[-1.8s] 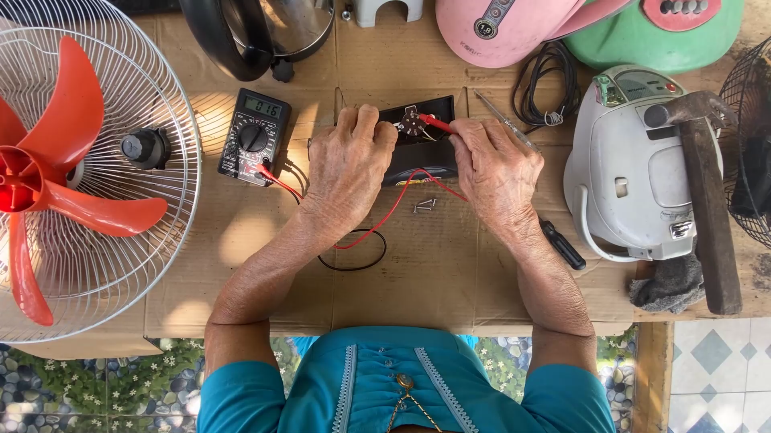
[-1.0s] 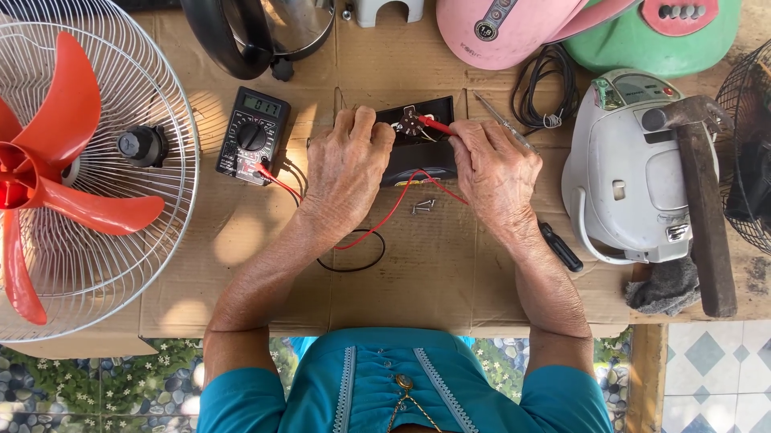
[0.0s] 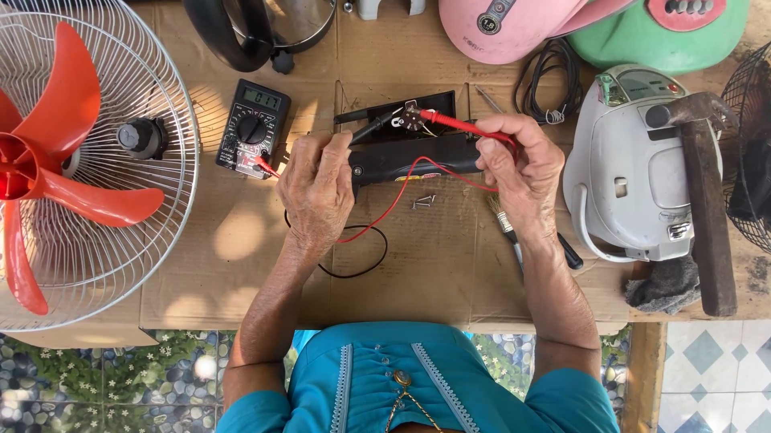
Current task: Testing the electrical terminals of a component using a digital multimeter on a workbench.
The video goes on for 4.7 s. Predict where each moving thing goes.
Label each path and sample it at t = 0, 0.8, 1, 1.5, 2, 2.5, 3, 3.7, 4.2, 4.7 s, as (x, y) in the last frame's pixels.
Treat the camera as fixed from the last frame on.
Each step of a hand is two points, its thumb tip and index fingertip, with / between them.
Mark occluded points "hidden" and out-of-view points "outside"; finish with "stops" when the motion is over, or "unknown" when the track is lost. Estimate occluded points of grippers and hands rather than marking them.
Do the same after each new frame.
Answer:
red multimeter probe: (466, 126) (475, 123) (462, 119) (453, 143) (448, 152) (456, 145) (457, 145) (459, 145) (440, 149) (439, 152)
black multimeter probe: (365, 131) (366, 136) (367, 133) (363, 138) (364, 139) (366, 138) (368, 139) (372, 141) (375, 147) (379, 148)
left hand: (338, 149)/(350, 136) (351, 154)/(351, 159) (349, 152)/(351, 153) (347, 154)/(350, 147) (345, 154)/(350, 144) (353, 159)/(357, 147) (355, 165)/(358, 150) (360, 166)/(363, 153) (359, 169)/(365, 160) (361, 172)/(368, 162)
right hand: (484, 139)/(481, 127) (492, 159)/(491, 141) (467, 161)/(465, 139) (465, 172)/(453, 160) (466, 174)/(453, 169) (474, 170)/(463, 164) (475, 170)/(463, 166) (475, 174)/(466, 161) (457, 174)/(442, 166) (457, 174)/(443, 166)

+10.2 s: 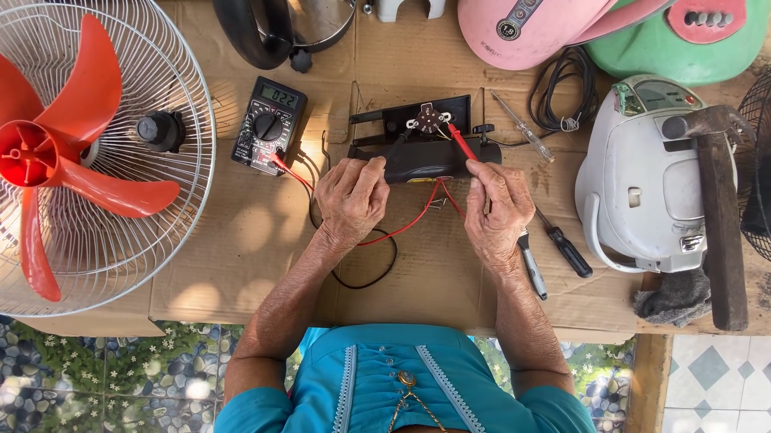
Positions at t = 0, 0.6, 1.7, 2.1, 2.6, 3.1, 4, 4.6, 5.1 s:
right hand: (479, 174)/(467, 162) (479, 174)/(467, 164) (475, 175)/(463, 165) (475, 175)/(464, 165) (476, 175)/(465, 165) (474, 176)/(462, 166) (483, 192)/(471, 168) (471, 182)/(463, 168) (471, 179)/(462, 168)

